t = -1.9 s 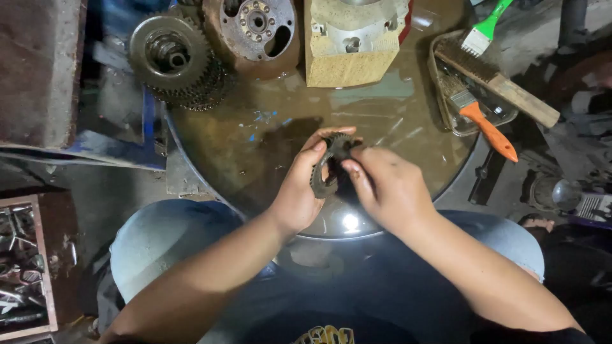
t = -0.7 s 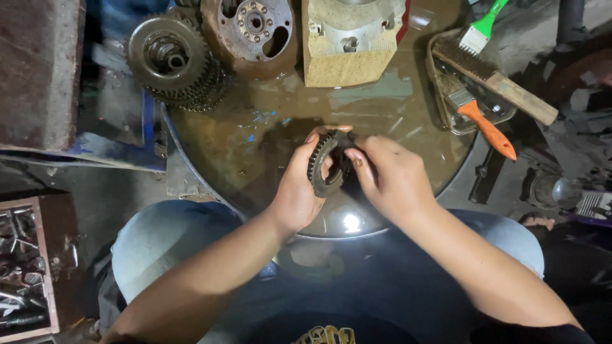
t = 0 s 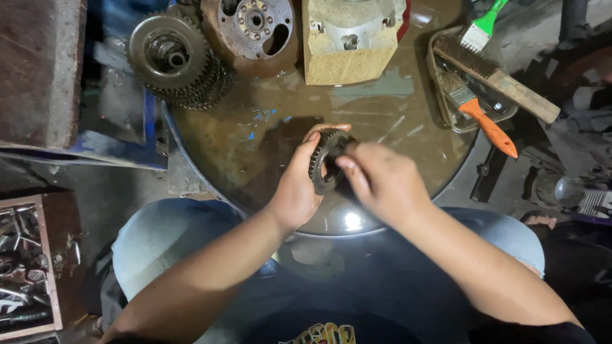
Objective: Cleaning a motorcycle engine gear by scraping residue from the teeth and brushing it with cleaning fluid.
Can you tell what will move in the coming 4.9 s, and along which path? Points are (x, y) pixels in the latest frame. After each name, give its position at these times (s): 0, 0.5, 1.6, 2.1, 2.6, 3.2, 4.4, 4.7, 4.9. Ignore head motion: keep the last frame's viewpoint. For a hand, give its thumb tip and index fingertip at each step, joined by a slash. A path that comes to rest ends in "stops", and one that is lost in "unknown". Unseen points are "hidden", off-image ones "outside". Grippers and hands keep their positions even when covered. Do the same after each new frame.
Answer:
toothed metal ring gear: (330, 161) (329, 161) (324, 158) (319, 157) (320, 157) (328, 161) (312, 147) (331, 164) (331, 164)
small dark scraper blade: (339, 152) (343, 140) (318, 175) (315, 177) (316, 176) (324, 165) (317, 178) (325, 170) (325, 169)
left hand: (315, 135)/(341, 127) (313, 139)/(336, 131) (307, 126)/(341, 127) (305, 123)/(339, 124) (304, 125)/(339, 124) (313, 132)/(343, 128) (290, 113)/(334, 114) (314, 130)/(351, 132) (303, 125)/(352, 134)
right hand: (344, 164)/(344, 158) (351, 152)/(348, 144) (331, 181)/(329, 178) (329, 182)/(328, 178) (327, 184)/(326, 178) (334, 173)/(333, 166) (335, 182)/(337, 180) (335, 178)/(336, 173) (337, 178)/(337, 173)

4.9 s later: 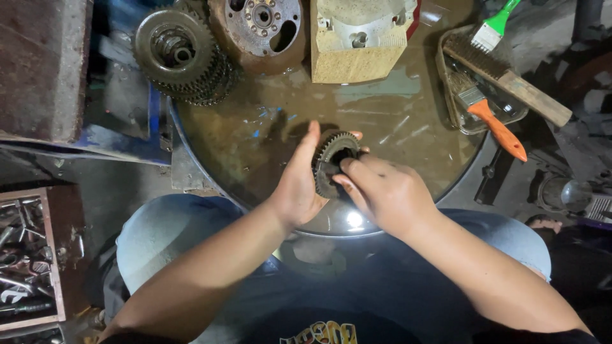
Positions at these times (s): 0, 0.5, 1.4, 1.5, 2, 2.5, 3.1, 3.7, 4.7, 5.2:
toothed metal ring gear: (337, 163) (333, 161) (336, 163) (338, 166) (314, 144) (313, 147) (327, 157) (325, 157) (313, 148) (310, 146)
small dark scraper blade: (331, 169) (326, 179) (332, 170) (334, 165) (337, 159) (323, 176) (322, 182) (323, 180) (332, 163) (331, 168)
left hand: (309, 124)/(358, 134) (291, 119)/(356, 130) (315, 124)/(358, 133) (321, 127)/(358, 136) (288, 117)/(330, 103) (286, 126)/(326, 107) (310, 137)/(339, 120) (307, 134)/(340, 120) (292, 129)/(327, 110) (286, 126)/(325, 106)
right hand: (342, 179)/(343, 173) (339, 183)/(340, 179) (341, 176)/(343, 171) (345, 176)/(347, 169) (349, 170)/(350, 165) (335, 186)/(335, 180) (336, 188)/(335, 183) (336, 187)/(335, 180) (345, 178)/(344, 170) (341, 179)/(338, 172)

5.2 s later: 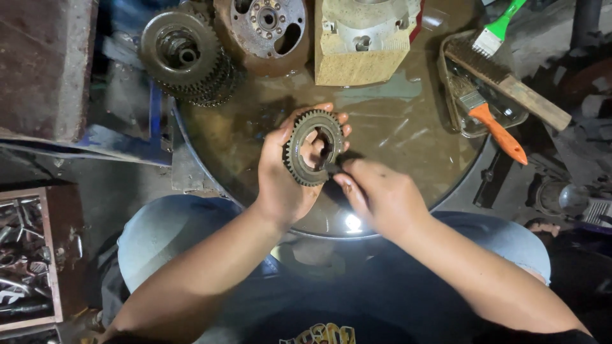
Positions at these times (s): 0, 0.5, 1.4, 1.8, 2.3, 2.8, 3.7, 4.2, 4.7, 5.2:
toothed metal ring gear: (313, 147) (310, 145) (307, 142) (308, 142) (309, 143) (312, 143) (336, 166) (330, 156) (337, 162) (332, 158)
small dark scraper blade: (333, 169) (327, 174) (341, 157) (340, 152) (340, 156) (339, 162) (348, 154) (324, 184) (339, 172) (327, 182)
left hand: (290, 128)/(328, 108) (286, 125)/(325, 105) (281, 120)/(322, 101) (283, 121)/(321, 101) (283, 120)/(324, 104) (290, 115)/(331, 104) (330, 137)/(362, 133) (273, 114)/(353, 123) (277, 123)/(360, 130) (300, 117)/(354, 128)
right hand: (343, 181)/(340, 173) (340, 187)/(339, 180) (355, 173)/(350, 163) (356, 172)/(352, 162) (352, 174)/(350, 164) (348, 177)/(348, 169) (356, 169)/(357, 161) (341, 193)/(340, 186) (351, 183)/(350, 176) (346, 189)/(345, 183)

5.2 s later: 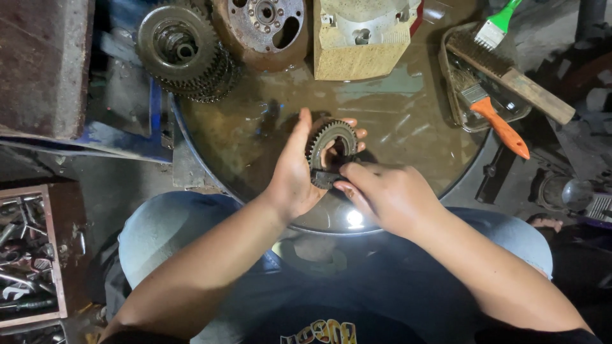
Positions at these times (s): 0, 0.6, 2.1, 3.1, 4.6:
small dark scraper blade: (327, 178) (329, 179) (347, 149) (351, 147) (330, 173)
left hand: (300, 112)/(354, 123) (282, 115)/(351, 124) (284, 117)/(359, 133) (299, 113)/(356, 130) (327, 131)/(355, 130)
right hand: (345, 185)/(345, 179) (347, 186)/(347, 179) (356, 163)/(358, 154) (361, 160)/(362, 151) (343, 181)/(343, 174)

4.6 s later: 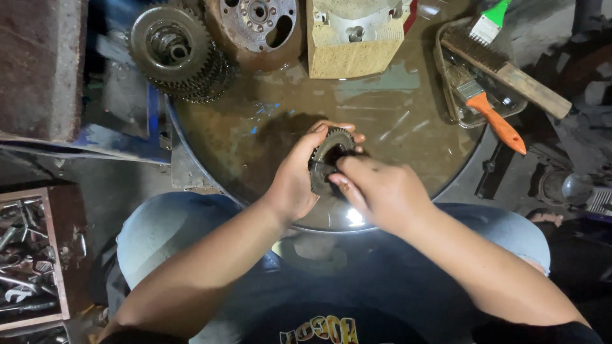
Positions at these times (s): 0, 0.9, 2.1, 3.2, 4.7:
toothed metal ring gear: (331, 160) (307, 141) (321, 151) (327, 155) (310, 145)
small dark scraper blade: (327, 171) (335, 151) (350, 138) (318, 179) (341, 146)
left hand: (323, 129)/(351, 127) (287, 104)/(320, 102) (308, 126)/(332, 111) (311, 126)/(343, 120) (290, 113)/(322, 103)
right hand: (340, 179)/(340, 172) (349, 165)/(353, 162) (362, 154)/(363, 142) (331, 189)/(336, 186) (354, 157)/(359, 154)

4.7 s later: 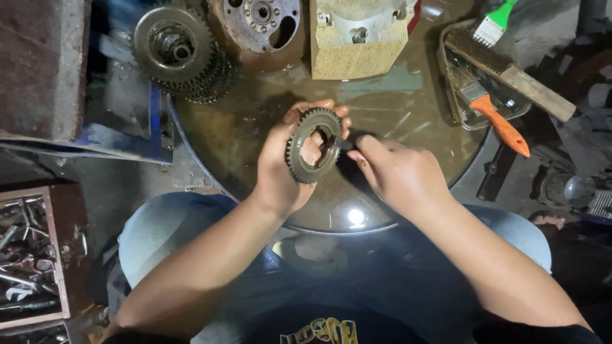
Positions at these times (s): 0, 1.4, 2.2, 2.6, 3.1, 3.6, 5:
toothed metal ring gear: (314, 145) (315, 145) (331, 157) (323, 152) (328, 155) (315, 146) (313, 143)
small dark scraper blade: (344, 146) (320, 172) (344, 144) (321, 175) (327, 171) (324, 171) (322, 171)
left hand: (294, 113)/(326, 104) (295, 120)/(329, 106) (324, 133)/(344, 121) (315, 126)/(333, 116) (322, 130)/(339, 120) (304, 118)/(327, 108) (300, 116)/(325, 104)
right hand: (357, 158)/(363, 155) (333, 182)/(334, 177) (358, 161)/(361, 150) (339, 182)/(343, 181) (342, 180)/(348, 179) (342, 178)/(352, 179) (337, 181)/(342, 179)

